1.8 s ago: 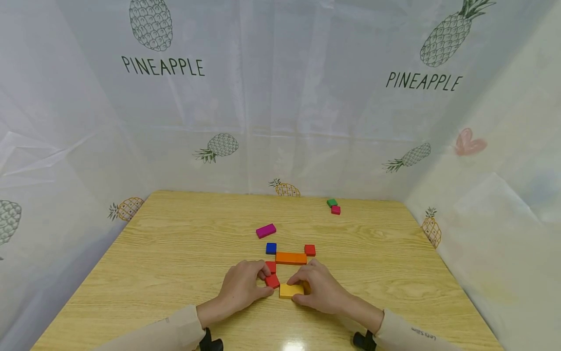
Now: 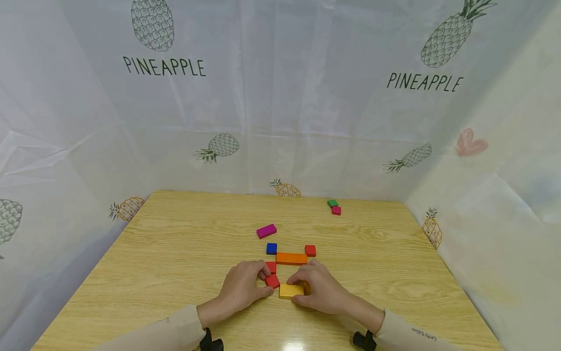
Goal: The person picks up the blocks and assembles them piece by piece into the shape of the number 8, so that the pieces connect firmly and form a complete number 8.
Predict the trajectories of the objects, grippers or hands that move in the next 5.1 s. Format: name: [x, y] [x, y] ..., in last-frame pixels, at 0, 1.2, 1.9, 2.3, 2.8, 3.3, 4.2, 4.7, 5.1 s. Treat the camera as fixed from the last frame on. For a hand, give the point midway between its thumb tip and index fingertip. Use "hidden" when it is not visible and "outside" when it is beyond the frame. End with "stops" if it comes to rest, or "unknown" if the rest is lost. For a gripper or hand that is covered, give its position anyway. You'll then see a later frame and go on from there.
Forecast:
small pink square block: [337, 211] [337, 211] [337, 211] [337, 210] [337, 209] [336, 210] [335, 211] [329, 217] [319, 225]
right hand: [291, 297] [332, 219] [341, 210] [341, 212] [340, 212] [340, 212] [339, 215] [332, 219] [321, 228]

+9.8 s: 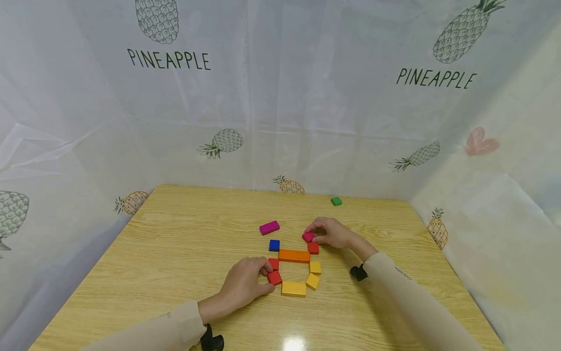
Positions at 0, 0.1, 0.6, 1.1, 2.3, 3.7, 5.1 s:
small green square block: [336, 201] [336, 201] [336, 201] [336, 201] hidden [336, 201] [315, 207]
right hand: [311, 240] [311, 240] [311, 240] [311, 240] [331, 212] [340, 203] [319, 209]

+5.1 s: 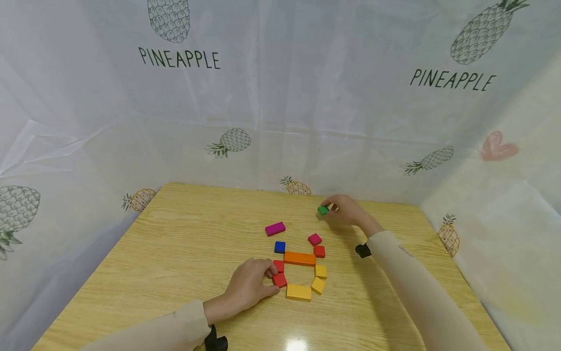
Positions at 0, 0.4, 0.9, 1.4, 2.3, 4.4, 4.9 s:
small green square block: [323, 210] [308, 214] [295, 229] [286, 234] stops
right hand: [326, 212] [310, 218] [296, 232] [288, 237] [286, 239] stops

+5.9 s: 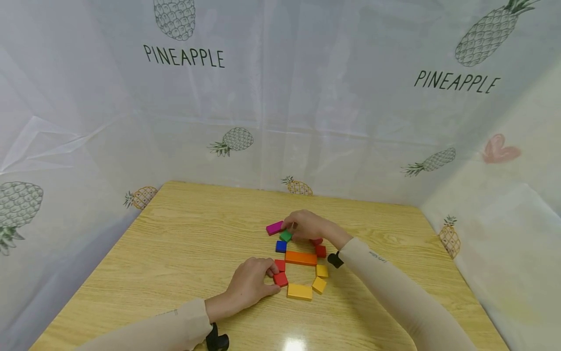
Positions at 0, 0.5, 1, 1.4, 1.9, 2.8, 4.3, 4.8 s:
magenta rectangular block: [275, 228] [275, 228] [275, 228] [276, 227] [282, 222] [298, 228] [301, 232] [301, 232]
right hand: [288, 235] [282, 225] [276, 226] [278, 229] [286, 224] [302, 230] [305, 237] [306, 237]

